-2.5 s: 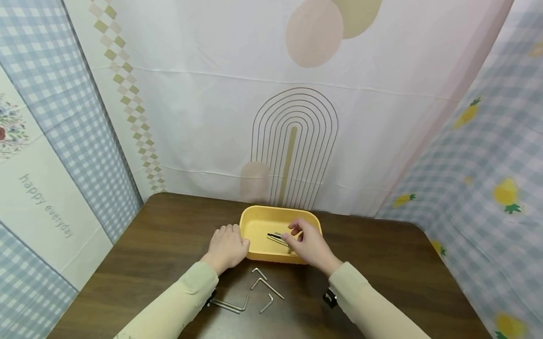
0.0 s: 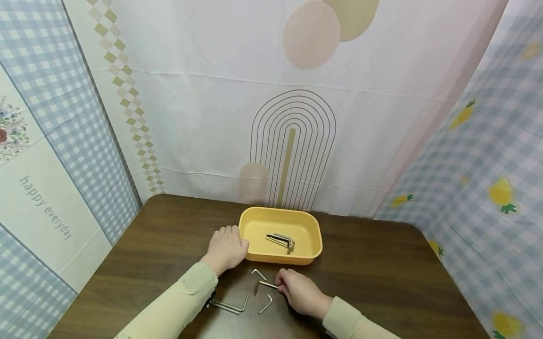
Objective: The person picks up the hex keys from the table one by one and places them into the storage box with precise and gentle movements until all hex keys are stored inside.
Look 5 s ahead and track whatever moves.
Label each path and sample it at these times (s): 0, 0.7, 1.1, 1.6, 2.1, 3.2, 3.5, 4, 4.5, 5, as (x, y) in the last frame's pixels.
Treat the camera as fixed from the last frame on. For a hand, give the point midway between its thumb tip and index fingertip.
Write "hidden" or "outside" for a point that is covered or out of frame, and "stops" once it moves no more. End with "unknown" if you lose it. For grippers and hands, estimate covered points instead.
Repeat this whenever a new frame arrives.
long silver hex key: (268, 284) (275, 266) (286, 239) (285, 223) (281, 226) (279, 232) stops
right hand: (280, 287) (289, 271) (298, 247) (296, 232) (292, 233) (290, 234) (290, 232) (287, 228) (284, 234) (282, 254)

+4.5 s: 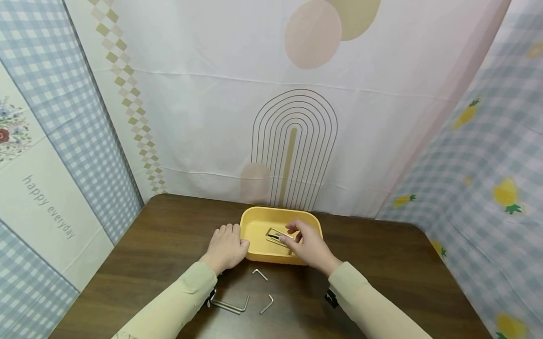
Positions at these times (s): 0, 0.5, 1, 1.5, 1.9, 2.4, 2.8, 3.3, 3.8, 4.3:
short silver hex key: (268, 304) (268, 304) (268, 304) (268, 304) (268, 307) (266, 303) (268, 302) (271, 274) (287, 230) (287, 229)
right hand: (285, 235) (283, 254) (273, 294) (268, 302) (269, 304) (272, 306) (277, 304) (278, 277) (292, 235) (294, 230)

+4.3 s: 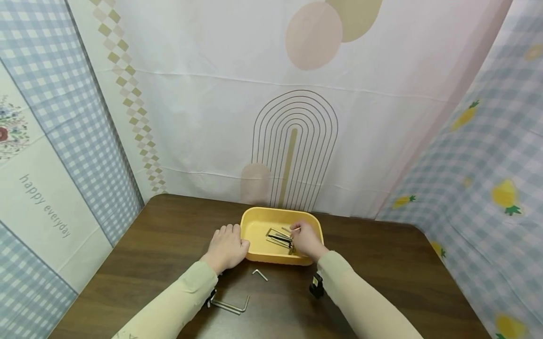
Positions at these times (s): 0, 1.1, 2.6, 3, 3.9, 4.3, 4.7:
short silver hex key: (260, 273) (260, 273) (260, 274) (259, 275) (266, 285) (274, 266) (285, 241)
right hand: (294, 231) (294, 227) (266, 278) (265, 279) (273, 283) (283, 266) (292, 242)

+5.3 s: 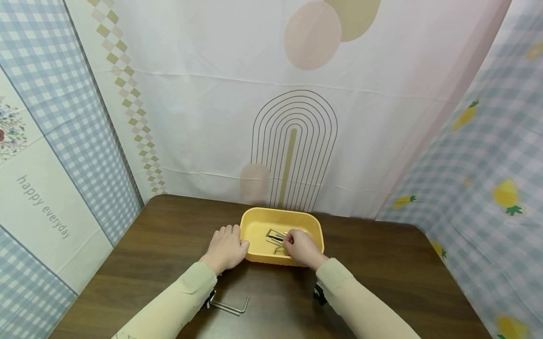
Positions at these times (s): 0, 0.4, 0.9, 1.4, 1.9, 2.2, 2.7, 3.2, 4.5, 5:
medium silver hex key: hidden hidden hidden (227, 246) (227, 246) (228, 246) (229, 245) (223, 246) (263, 232) (275, 244)
left hand: (242, 240) (243, 240) (243, 238) (224, 252) (221, 252) (225, 248) (226, 247) (216, 248) (257, 234) (269, 243)
right hand: (287, 244) (297, 239) (319, 238) (322, 241) (325, 246) stops

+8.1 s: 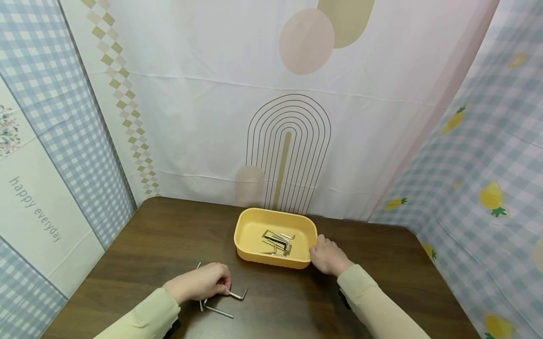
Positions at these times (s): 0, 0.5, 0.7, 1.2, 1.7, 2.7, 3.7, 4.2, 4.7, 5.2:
long silver hex key: (235, 295) (245, 272) (249, 265) (255, 252) (266, 240) (268, 244) hidden hidden hidden hidden
medium silver hex key: hidden hidden hidden hidden hidden hidden (205, 273) (206, 274) (207, 272) (211, 263)
left hand: (229, 291) (239, 269) (245, 263) (251, 251) (261, 240) (266, 245) (232, 253) (207, 268) (206, 271) (209, 263)

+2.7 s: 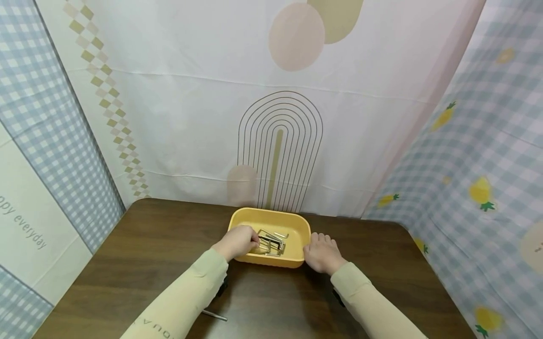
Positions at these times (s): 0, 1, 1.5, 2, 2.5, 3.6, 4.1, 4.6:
medium silver hex key: hidden (196, 276) (198, 277) (199, 275) (203, 265) (256, 236) (256, 240) (256, 246)
left hand: (259, 246) (225, 255) (199, 271) (198, 274) (201, 266) (253, 235) (254, 240) (250, 243)

